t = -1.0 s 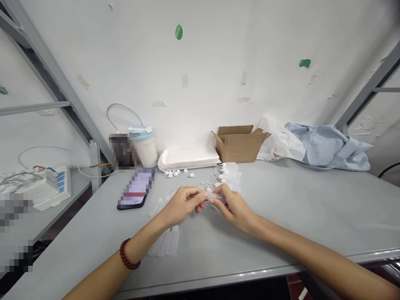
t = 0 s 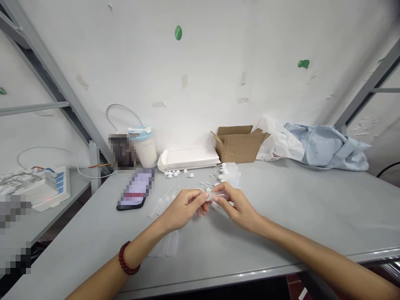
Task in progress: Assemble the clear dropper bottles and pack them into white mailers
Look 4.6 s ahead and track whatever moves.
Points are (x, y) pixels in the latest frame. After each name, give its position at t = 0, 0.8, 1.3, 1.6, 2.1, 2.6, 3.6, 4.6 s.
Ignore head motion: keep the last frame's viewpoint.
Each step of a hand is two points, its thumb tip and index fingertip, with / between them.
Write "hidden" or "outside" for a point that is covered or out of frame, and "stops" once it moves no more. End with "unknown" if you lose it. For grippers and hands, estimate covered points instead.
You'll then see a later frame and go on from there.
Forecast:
clear dropper bottle: (216, 197) (215, 197) (214, 200) (216, 200) (217, 203) (215, 199) (219, 185) hidden
white bottle cap: (208, 196) (208, 197) (206, 199) (207, 198) (209, 202) (207, 199) (212, 183) hidden
left hand: (210, 193)/(209, 211) (212, 197)/(213, 208) (211, 192)/(206, 214) (209, 198)/(204, 213) (212, 208)/(207, 212) (207, 194)/(203, 212) (200, 187)/(199, 195) (194, 180)/(197, 176)
right hand: (215, 196)/(213, 196) (214, 192)/(214, 198) (213, 205)/(207, 197) (213, 198)/(212, 207) (213, 196)/(227, 206) (212, 196)/(219, 210) (220, 181)/(219, 189) (207, 214)/(200, 206)

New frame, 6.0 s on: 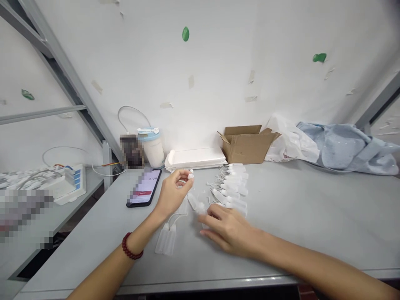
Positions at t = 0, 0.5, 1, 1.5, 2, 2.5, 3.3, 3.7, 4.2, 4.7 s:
clear dropper bottle: (203, 216) (218, 203) (215, 200) (216, 202) (217, 200) (219, 199) stops
white bottle cap: (191, 175) (203, 189) (206, 195) (207, 200) (209, 198) stops
left hand: (194, 179)/(192, 175) (206, 190)/(208, 195) (209, 195)/(212, 201) (209, 195)/(201, 212) (211, 202)/(213, 205) (213, 195)/(209, 210) (210, 190)/(210, 209) (213, 200)/(215, 203) (210, 191)/(208, 208) (213, 200)/(214, 197)
right hand: (203, 232)/(199, 223) (213, 207)/(211, 204) (216, 199)/(219, 200) (217, 196)/(219, 198) (217, 192)/(221, 197) stops

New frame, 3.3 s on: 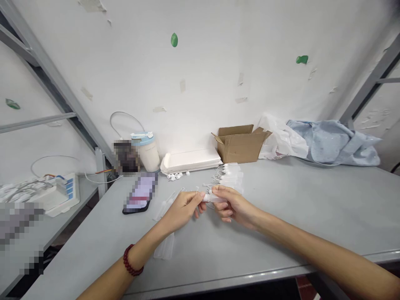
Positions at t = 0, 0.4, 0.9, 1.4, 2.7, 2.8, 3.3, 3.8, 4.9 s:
clear dropper bottle: (214, 198) (215, 199) (215, 198) (215, 198) (214, 198) (214, 199) (214, 200) (216, 203) (224, 190)
white bottle cap: (206, 197) (206, 198) (206, 198) (206, 197) (205, 197) (206, 197) (205, 199) (208, 202) (217, 188)
left hand: (206, 191)/(206, 210) (209, 200)/(212, 203) (206, 192)/(205, 209) (209, 201)/(210, 197) (208, 201)/(211, 204) (207, 198)/(211, 204) (208, 196)/(200, 214) (209, 204)/(211, 212) (171, 183)/(179, 180)
right hand: (213, 190)/(219, 196) (212, 191)/(219, 196) (213, 190)/(221, 196) (213, 190)/(219, 196) (212, 194)/(214, 192) (210, 198)/(214, 193) (212, 203)/(210, 197) (212, 194)/(219, 200) (223, 191)/(222, 192)

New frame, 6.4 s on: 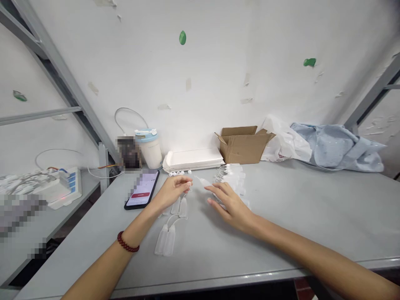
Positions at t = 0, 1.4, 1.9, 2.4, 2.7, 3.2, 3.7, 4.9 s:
clear dropper bottle: (206, 184) (210, 192) (210, 193) (212, 194) (212, 194) (212, 195) (212, 197) (215, 200)
white bottle cap: (189, 183) (202, 190) (202, 193) (204, 193) (203, 193) (203, 194) (205, 196) (207, 198)
left hand: (192, 183)/(193, 183) (203, 193)/(199, 186) (205, 189)/(206, 202) (207, 194)/(207, 198) (207, 196)/(208, 197) (206, 193)/(205, 201) (209, 199)/(208, 206) (210, 200)/(203, 214)
right hand: (211, 202)/(204, 190) (213, 192)/(213, 196) (215, 190)/(214, 191) (216, 187)/(220, 202) (215, 187)/(217, 204) (213, 197)/(211, 195) (216, 195)/(214, 203) (215, 190)/(224, 204)

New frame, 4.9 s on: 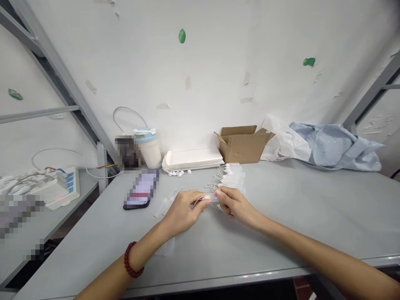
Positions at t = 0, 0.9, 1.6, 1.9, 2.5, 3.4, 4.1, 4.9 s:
clear dropper bottle: (214, 199) (215, 200) (219, 190) (222, 188) (221, 193) hidden hidden hidden
white bottle cap: (207, 197) (208, 199) (211, 188) (215, 187) (213, 193) hidden hidden hidden
clear dropper bottle: (169, 247) (169, 247) (169, 247) (169, 247) (169, 247) (166, 242) (193, 227) (206, 195)
white bottle cap: hidden hidden hidden hidden (180, 177) (185, 178) (191, 183) (201, 185)
left hand: (210, 200)/(203, 214) (211, 198)/(204, 212) (181, 177)/(184, 180) (177, 177)/(185, 176) (179, 180)/(184, 180) (187, 180)/(190, 176) (196, 184)/(195, 180) (200, 186)/(202, 183)
right hand: (215, 189)/(224, 204) (213, 198)/(210, 206) (217, 191)/(218, 191) (222, 188)/(225, 189) (219, 198)/(218, 197) (177, 256)/(168, 242) (191, 246)/(198, 244) (209, 208)/(204, 209)

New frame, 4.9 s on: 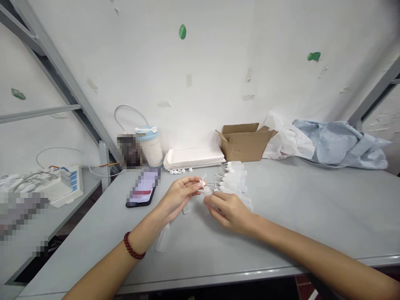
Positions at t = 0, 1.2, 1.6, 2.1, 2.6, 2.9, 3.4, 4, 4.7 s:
left hand: (202, 184)/(203, 181) (203, 183)/(205, 183) (202, 186)/(204, 179) (204, 183)/(206, 184) (205, 185)/(209, 183) (204, 186)/(207, 183) (207, 190)/(211, 190) (207, 186)/(206, 194) (210, 194)/(210, 196)
right hand: (211, 206)/(206, 207) (211, 195)/(216, 195) (211, 195)/(218, 195) (213, 194)/(220, 195) (212, 190)/(214, 192) (207, 198)/(211, 197) (212, 192)/(207, 205) (209, 192)/(211, 201) (214, 183)/(218, 200)

